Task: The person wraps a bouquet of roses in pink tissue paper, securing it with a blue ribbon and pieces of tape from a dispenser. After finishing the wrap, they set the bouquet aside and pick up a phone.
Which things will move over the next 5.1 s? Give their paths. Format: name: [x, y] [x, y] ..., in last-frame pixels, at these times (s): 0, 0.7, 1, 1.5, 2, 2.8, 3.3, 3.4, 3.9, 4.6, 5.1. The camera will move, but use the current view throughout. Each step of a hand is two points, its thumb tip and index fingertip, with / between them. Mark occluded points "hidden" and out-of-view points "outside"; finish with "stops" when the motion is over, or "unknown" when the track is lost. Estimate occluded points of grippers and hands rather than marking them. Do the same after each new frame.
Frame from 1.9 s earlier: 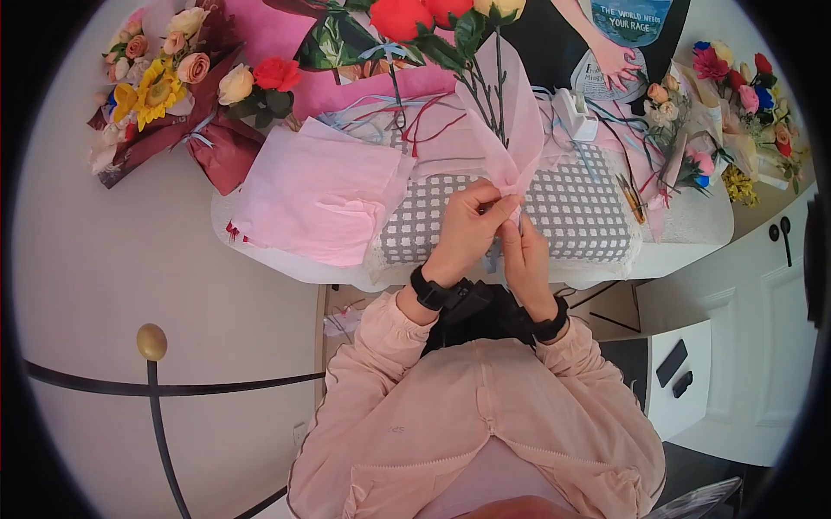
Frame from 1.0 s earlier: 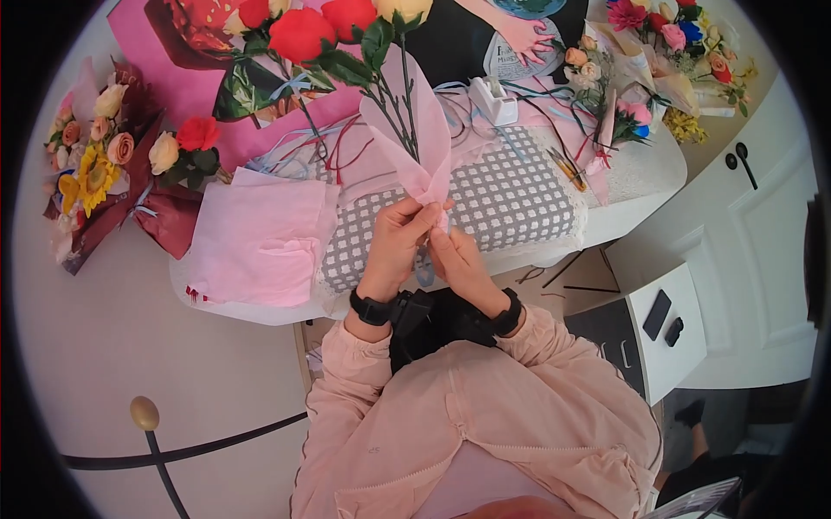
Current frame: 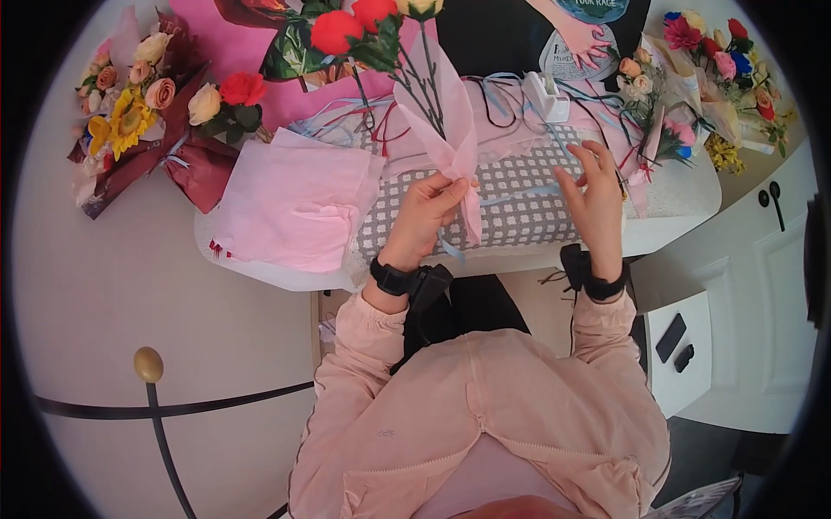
three-rose bouquet wrapped in pink tissue: [436, 110] [454, 111] [452, 113] [483, 136] [482, 185] [478, 193] [475, 191] stops
light blue ribbon: [504, 197] [445, 250] [445, 250] [445, 270] [457, 240] [458, 251] [491, 249] [490, 250] [503, 258] [485, 252] [480, 244]
left hand: [463, 182]/[474, 183] [465, 193]/[473, 192] [464, 191]/[472, 182] [475, 215]/[474, 217] [472, 241]/[461, 247] [473, 253]/[464, 256] [481, 247]/[471, 240] [484, 247]/[476, 240] [474, 234]/[479, 226] [481, 301]/[507, 284] [489, 278]/[500, 267]
right hand: [555, 175]/[561, 154] [478, 192]/[471, 195] [475, 189]/[468, 188] [484, 219]/[475, 215] [482, 245]/[480, 250] [484, 253]/[486, 260] [481, 248]/[483, 245] [480, 251]/[477, 243] [481, 243]/[481, 248] [480, 239]/[482, 249] [483, 235]/[486, 249]

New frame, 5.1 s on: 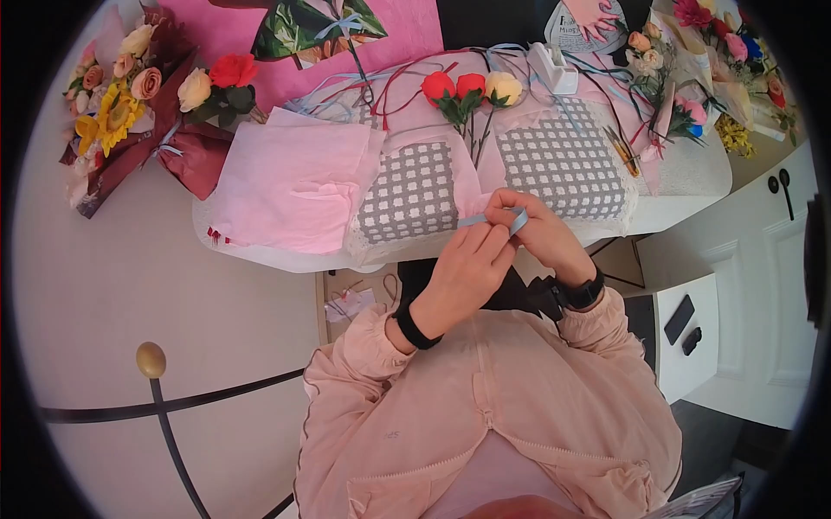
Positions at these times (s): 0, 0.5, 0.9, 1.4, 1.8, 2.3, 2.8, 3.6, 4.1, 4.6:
three-rose bouquet wrapped in pink tissue: [476, 166] [483, 169] [476, 166] [484, 169] [479, 175] [480, 170] [486, 170] [491, 167] [453, 174] [452, 169]
light blue ribbon: [488, 221] [480, 220] [468, 223] [480, 228] [479, 235] [483, 231] [489, 226] [496, 228] [486, 231] [489, 214]
left hand: [498, 256]/[510, 244] [450, 213]/[457, 212] [420, 200]/[425, 215] [431, 232]/[435, 232] [490, 252]/[499, 237] [479, 248]/[478, 222] [482, 235]/[479, 218] [438, 208]/[452, 219] [449, 199]/[456, 216] [483, 216]/[495, 208]
right hand: [491, 210]/[495, 225] [506, 209]/[501, 221] [521, 214]/[516, 231] [526, 221]/[520, 230] [512, 225]/[511, 244] [494, 226]/[502, 234] [501, 222]/[507, 233] [519, 232]/[523, 238] [522, 231]/[534, 243] [502, 204]/[512, 201]

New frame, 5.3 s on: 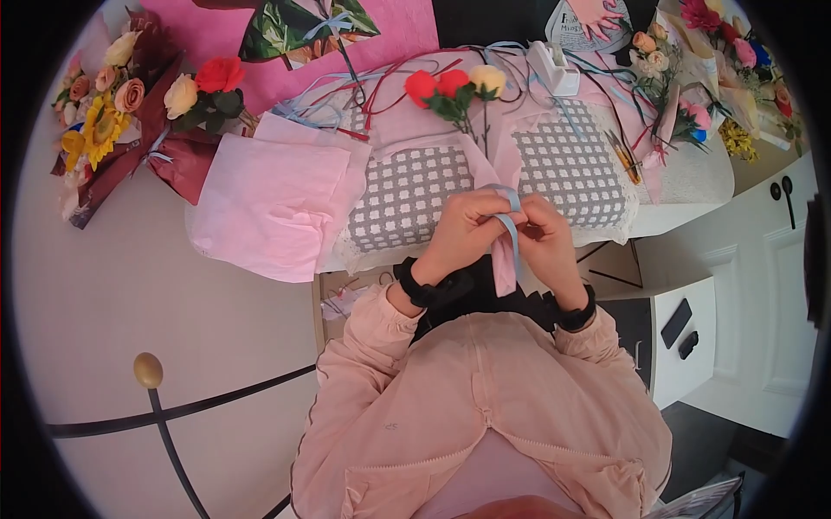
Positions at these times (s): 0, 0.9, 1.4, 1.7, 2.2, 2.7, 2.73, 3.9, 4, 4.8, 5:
three-rose bouquet wrapped in pink tissue: [488, 158] [473, 145] [479, 164] [478, 163] [477, 164] [481, 163] [480, 163] [477, 160] stops
light blue ribbon: [506, 218] [476, 152] [494, 212] [478, 229] [498, 222] [485, 218] [483, 218] [476, 217] [478, 211] [464, 211] [466, 217]
left hand: [513, 218]/[518, 216] [503, 163]/[531, 185] [474, 230]/[479, 205] [462, 264]/[464, 258] [470, 226]/[474, 210] [472, 221]/[479, 210] [471, 220]/[478, 210] [459, 217]/[462, 205] [460, 218]/[467, 207] [455, 224]/[458, 206] [456, 216]/[457, 205]
right hand: [504, 225]/[502, 212] [483, 220]/[475, 219] [489, 219]/[478, 214] [490, 218]/[480, 215] [484, 229]/[480, 220] [485, 219]/[486, 209] [485, 218]/[486, 209] [488, 215]/[483, 215] [488, 208]/[479, 205] [472, 218]/[468, 216] [472, 217]/[465, 215]

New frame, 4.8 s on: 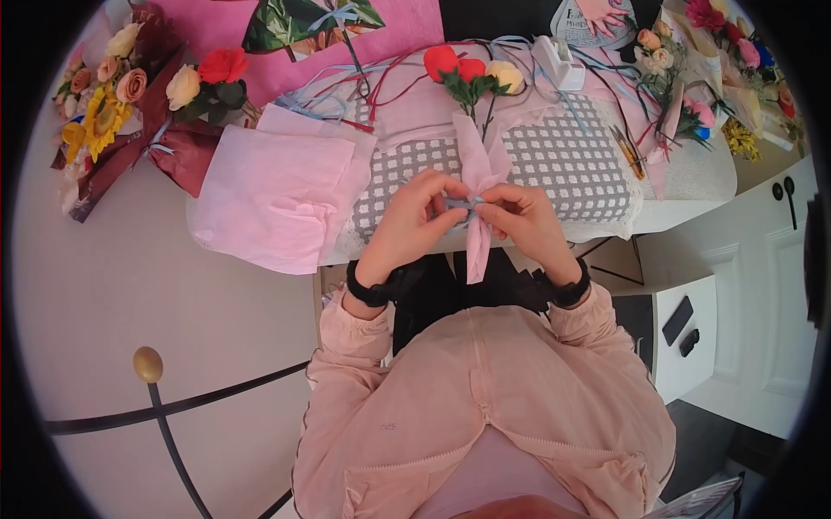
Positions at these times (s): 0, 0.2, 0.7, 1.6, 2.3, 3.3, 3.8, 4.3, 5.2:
light blue ribbon: [470, 202] [472, 209] [473, 206] [474, 212] [477, 223] [488, 221] stops
left hand: [461, 215]/[464, 198] [462, 208]/[463, 196] [465, 212]/[463, 203] [461, 227]/[466, 220] [470, 226]/[476, 214] [478, 213]/[487, 202] [479, 216]/[481, 208] [481, 219]/[479, 198] [484, 220]/[477, 197]
right hand: [478, 210]/[474, 208] [479, 208]/[472, 206] [475, 214]/[471, 204] [485, 208]/[477, 204] [488, 230]/[487, 225] [498, 216]/[499, 208] [497, 219]/[499, 218] [494, 220]/[498, 225] [497, 222]/[498, 215]

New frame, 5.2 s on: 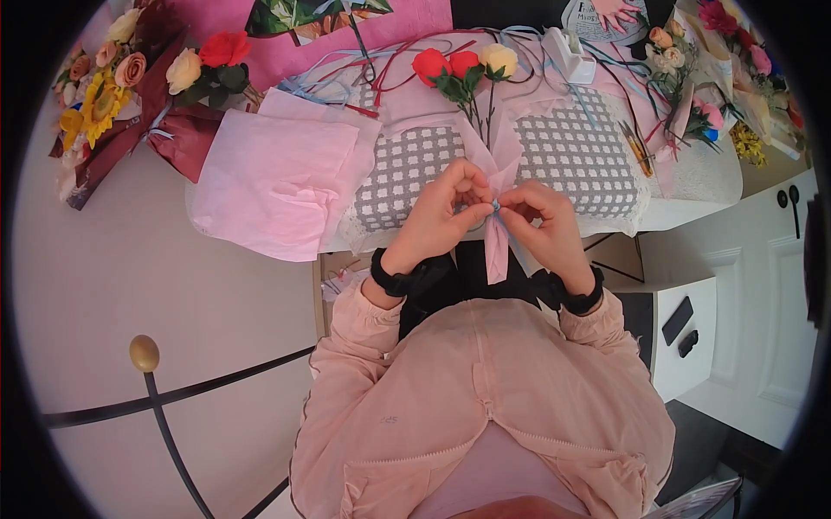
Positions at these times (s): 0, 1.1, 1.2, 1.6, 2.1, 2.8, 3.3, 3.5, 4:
three-rose bouquet wrapped in pink tissue: [490, 143] [491, 147] [490, 148] [489, 151] [482, 152] outside outside outside outside
light blue ribbon: [496, 206] [497, 217] [495, 219] [497, 225] [485, 220] [479, 100] [480, 48] [472, 45] [468, 44]
left hand: [490, 211]/[483, 187] [480, 217]/[480, 208] [478, 216]/[480, 208] [469, 221]/[474, 218] [492, 256]/[496, 260] [480, 138]/[476, 119] [475, 148]/[470, 131] [475, 151]/[472, 134] [479, 151]/[472, 137]
right hand: [503, 213]/[504, 206] [511, 221]/[513, 222] [510, 222]/[513, 224] [507, 227]/[516, 237] [510, 218]/[492, 225] [486, 121]/[482, 104] [481, 61]/[477, 62] [476, 58]/[477, 61] [479, 57]/[478, 55]

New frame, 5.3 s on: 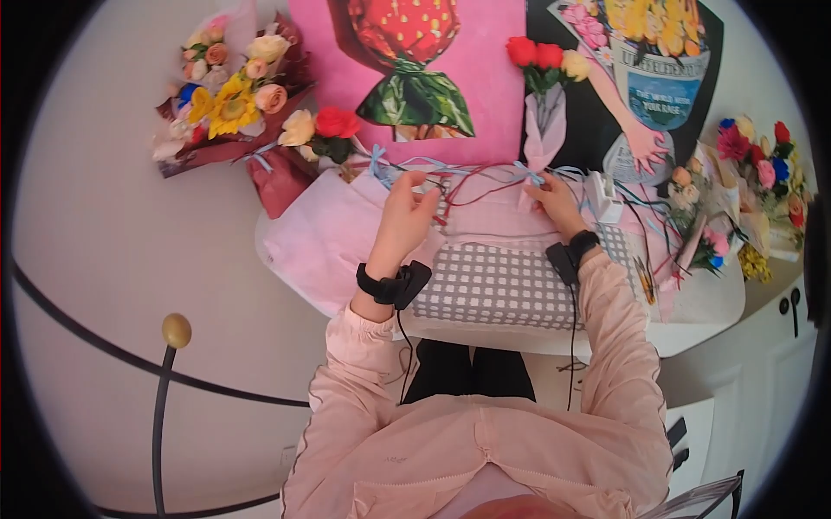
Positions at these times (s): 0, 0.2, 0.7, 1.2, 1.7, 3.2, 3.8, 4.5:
small rose bouquet with blue bow and bare stems: [357, 153] [357, 153] [357, 153] [357, 153] [357, 153] [370, 122] [455, 89] [458, 86]
left hand: [436, 193]/[425, 180] [425, 205]/[417, 193] [375, 270]/[363, 250] [397, 292]/[394, 267] [423, 255]/[416, 242] [416, 146]/[420, 153] [463, 148]/[462, 151] [468, 151]/[454, 153]

